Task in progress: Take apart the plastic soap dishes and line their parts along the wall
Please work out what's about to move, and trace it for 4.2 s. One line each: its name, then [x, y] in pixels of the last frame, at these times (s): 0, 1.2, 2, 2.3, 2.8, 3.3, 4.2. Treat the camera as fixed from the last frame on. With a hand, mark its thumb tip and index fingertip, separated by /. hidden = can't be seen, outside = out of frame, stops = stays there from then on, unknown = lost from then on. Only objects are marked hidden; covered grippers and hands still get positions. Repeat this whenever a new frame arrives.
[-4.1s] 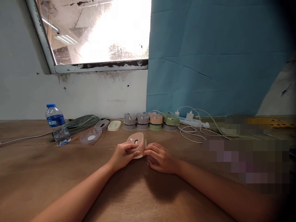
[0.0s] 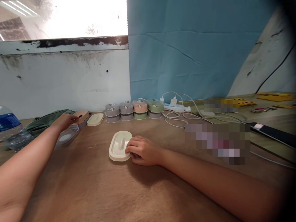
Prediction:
cream soap dish tray: [121, 146] [121, 146] [94, 128] [96, 115] stops
left hand: [77, 120]/[79, 120] [88, 115]/[89, 114] [97, 135]/[95, 138] [95, 117]/[96, 118] [97, 121]/[97, 122] [97, 124]/[99, 120] [99, 122]/[98, 120]

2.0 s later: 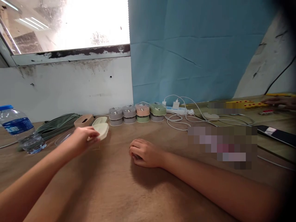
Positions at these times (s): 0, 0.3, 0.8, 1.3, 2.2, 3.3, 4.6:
cream soap dish tray: [99, 131] [100, 118] [102, 119] [102, 119] [101, 119] [96, 122] [96, 122]
left hand: [101, 138]/[100, 140] [100, 120]/[100, 121] [101, 124]/[101, 125] [101, 127]/[103, 123] [103, 126]/[102, 123] [115, 116]/[111, 107] [116, 119]/[119, 111]

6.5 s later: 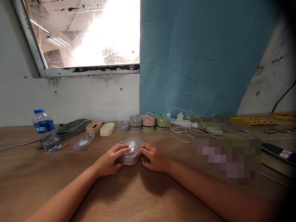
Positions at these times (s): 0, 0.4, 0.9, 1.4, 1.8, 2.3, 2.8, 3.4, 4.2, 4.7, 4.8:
clear soap dish lid: [131, 147] [131, 147] [131, 149] [128, 150] [127, 149] [125, 148] [117, 140] [118, 141] [116, 142] [114, 142] [111, 139]
left hand: [123, 163]/[132, 150] [121, 163]/[131, 151] [126, 163]/[130, 153] [126, 165]/[125, 146] [125, 163]/[123, 144] [122, 154]/[121, 143] [111, 139]/[110, 134] [115, 146]/[117, 144] [117, 152]/[119, 152] [115, 149]/[118, 150] [114, 146]/[116, 144]

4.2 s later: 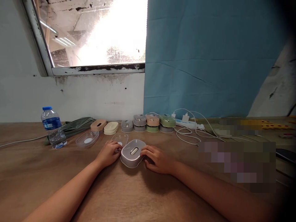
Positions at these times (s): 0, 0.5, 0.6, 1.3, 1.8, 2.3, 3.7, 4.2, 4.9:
clear soap dish lid: [120, 141] [118, 141] [116, 138] [87, 135] [88, 138] stops
left hand: [121, 151]/[123, 151] [119, 148]/[122, 149] [118, 145]/[121, 143] [83, 134]/[84, 131] [85, 137]/[87, 136] [89, 141]/[90, 140] [90, 142]/[90, 141] [98, 140]/[94, 133] [128, 169]/[135, 157]

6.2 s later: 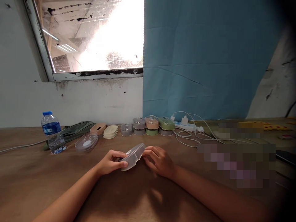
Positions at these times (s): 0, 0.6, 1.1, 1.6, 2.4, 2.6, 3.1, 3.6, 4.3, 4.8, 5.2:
grey slotted soap dish shell: [132, 157] [132, 150] [126, 145] [111, 129] [99, 126] [100, 126] [97, 126] stops
cream soap dish tray: hidden [135, 161] [133, 162] [134, 163] [134, 162] [135, 163] [137, 160] [112, 129] [110, 130] stops
clear soap dish lid: [127, 126] [127, 126] [127, 126] [127, 126] [127, 126] [127, 126] [127, 126] [127, 126] [127, 127] [134, 152] [128, 154]
grey slotted soap dish shell: [127, 131] [127, 131] [127, 131] [127, 131] [127, 131] [127, 131] [127, 131] [127, 131] [128, 131] [134, 158] [133, 160]
left hand: [129, 165]/[133, 160] [126, 157]/[131, 155] [122, 149]/[125, 146] [111, 139]/[114, 133] [98, 130]/[99, 127] [102, 128]/[101, 125] [132, 176]/[136, 171] [111, 131]/[113, 131] [127, 137]/[129, 128] [134, 167]/[131, 156] [127, 155]/[122, 152]
right hand: [146, 158]/[143, 156] [146, 156]/[145, 157] [147, 161]/[140, 159] [148, 163]/[141, 163] [147, 164]/[142, 163] [147, 164]/[142, 163] [148, 160]/[141, 155] [148, 161]/[145, 163] [147, 161]/[144, 162] [143, 162]/[139, 163] [145, 165]/[136, 164]

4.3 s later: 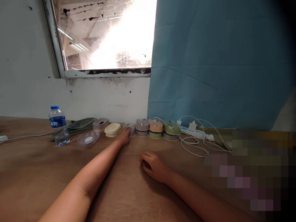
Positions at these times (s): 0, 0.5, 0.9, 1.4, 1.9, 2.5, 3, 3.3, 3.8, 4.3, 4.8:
clear soap dish lid: [129, 127] [132, 154] [126, 155] [116, 150] [108, 133] [90, 135] [86, 136] stops
grey slotted soap dish shell: [130, 131] [132, 161] [131, 162] [130, 162] [131, 163] [132, 162] [133, 161] [130, 156] [130, 155] [115, 143] [103, 143]
cream soap dish tray: hidden hidden [133, 160] [133, 160] [134, 160] [134, 161] [135, 159] [133, 155] [133, 166] [133, 162] [134, 161]
left hand: [128, 137]/[132, 129] [131, 169]/[130, 157] [125, 156]/[121, 153] [113, 149]/[116, 150] [109, 142]/[111, 142] [91, 139]/[92, 139] [133, 181]/[142, 167] [131, 166]/[134, 158] [131, 163]/[134, 156] [121, 150]/[122, 143] [108, 151]/[109, 148]
right hand: [146, 165]/[143, 165] [142, 166]/[137, 165] [143, 169]/[134, 166] [143, 169]/[134, 168] [144, 171]/[134, 167] [144, 170]/[135, 167] [145, 170]/[138, 168] [145, 170]/[136, 165] [142, 167]/[138, 167] stops

